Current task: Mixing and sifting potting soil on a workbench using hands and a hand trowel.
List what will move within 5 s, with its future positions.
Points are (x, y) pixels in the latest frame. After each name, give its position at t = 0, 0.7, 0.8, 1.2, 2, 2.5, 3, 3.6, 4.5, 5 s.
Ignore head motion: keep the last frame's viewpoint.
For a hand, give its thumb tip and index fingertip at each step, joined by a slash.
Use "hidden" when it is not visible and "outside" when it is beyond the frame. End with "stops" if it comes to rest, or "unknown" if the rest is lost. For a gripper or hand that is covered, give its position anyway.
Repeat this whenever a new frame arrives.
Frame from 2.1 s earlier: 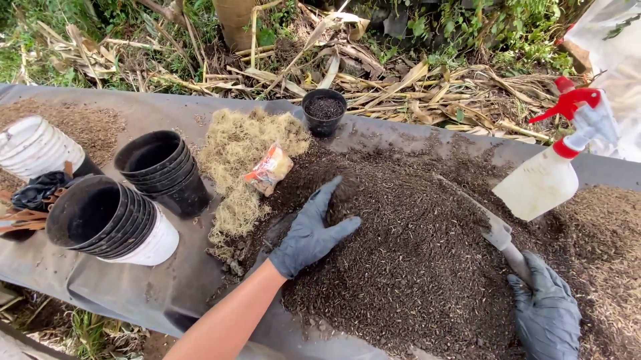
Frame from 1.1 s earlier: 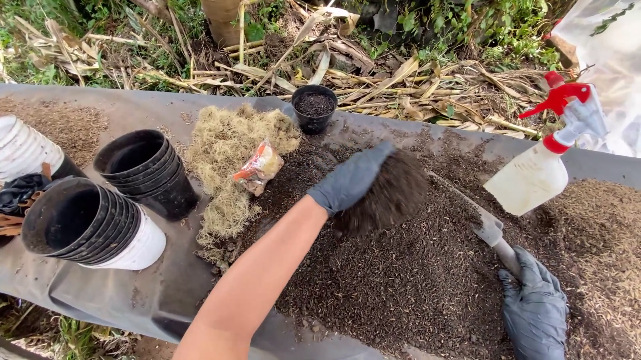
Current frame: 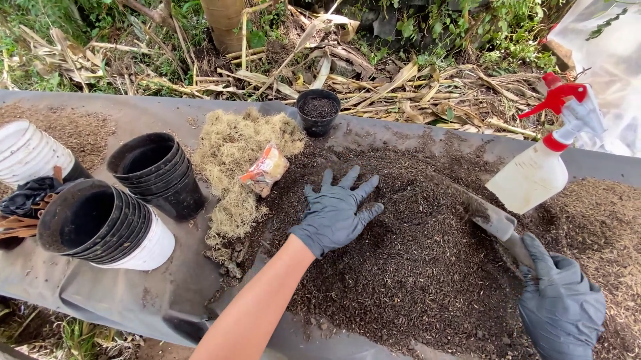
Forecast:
metal hand trowel: (491, 218) (457, 189) (463, 176) (463, 177) (484, 201) (431, 202) (478, 250) (444, 306) (434, 227) (370, 316)
left hand: (380, 203)/(376, 171) (345, 177)/(340, 155) (345, 177)/(340, 156) (346, 177)/(343, 158) (348, 178)/(345, 160) (340, 175)/(346, 162) (338, 175)/(347, 162) (324, 158)/(346, 161) stops
right hand: (524, 274)/(531, 233) (489, 222)/(493, 202) (491, 203)/(501, 196) (481, 204)/(482, 191) (500, 242)/(510, 224) (475, 238)/(475, 210) (521, 311)/(526, 266) outside/(492, 313) (473, 273)/(480, 247) outside/(420, 320)

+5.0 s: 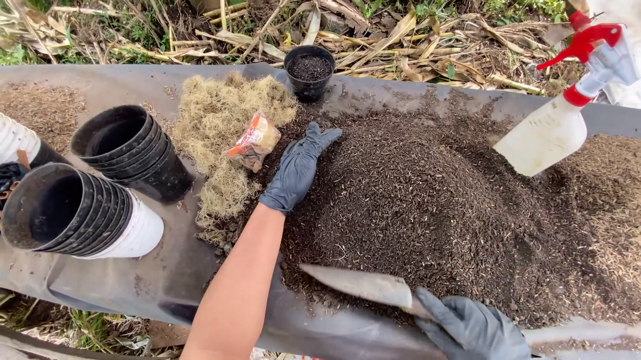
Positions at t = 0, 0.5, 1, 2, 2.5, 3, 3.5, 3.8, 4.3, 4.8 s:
metal hand trowel: (373, 287) (440, 190) (473, 319) (538, 190) (518, 153) (492, 170) (446, 145) (446, 189) (505, 204) (509, 173)
left hand: (315, 123)/(342, 128) (318, 135)/(342, 130) (323, 144)/(341, 131) (321, 143)/(339, 130) (321, 143)/(340, 131) (346, 143)/(348, 130) (366, 118)/(371, 95) (376, 169)/(370, 127) (365, 187)/(369, 159) (359, 157)/(360, 131)
right hand: (426, 327)/(424, 288) (480, 243)/(489, 211) outside/(532, 319) (548, 251)/(575, 223) (533, 196)/(554, 197) (503, 207)/(518, 194) (504, 202)/(499, 163) (514, 225)/(519, 203) (544, 269)/(553, 233) (536, 236)/(550, 206)

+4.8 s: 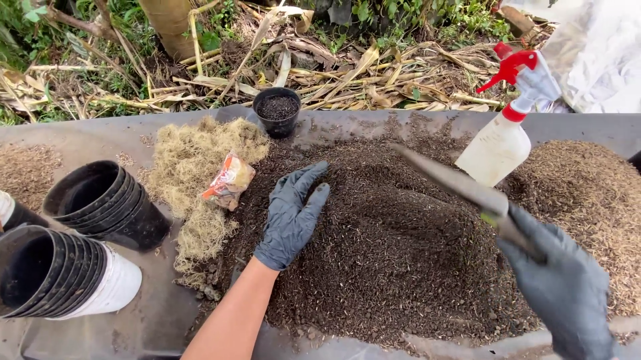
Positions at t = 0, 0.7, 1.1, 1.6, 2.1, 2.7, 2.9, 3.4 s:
metal hand trowel: (467, 188) (395, 156) (408, 202) (466, 205) (420, 208) (405, 245) (433, 217) (514, 236)
left hand: (324, 188)/(324, 163) (315, 191)/(323, 169) (347, 220)/(341, 166) (339, 206)/(337, 191) (324, 191)/(332, 182) (323, 192)/(332, 179) (324, 195)/(331, 179) (328, 197)/(315, 163)
right hand: (499, 244)/(507, 215) (433, 179)/(433, 162) (478, 227)/(463, 206) (494, 258)/(503, 232) (457, 245)/(456, 228) (463, 278)/(455, 252) (475, 262)/(476, 236) (527, 282)/(546, 257)

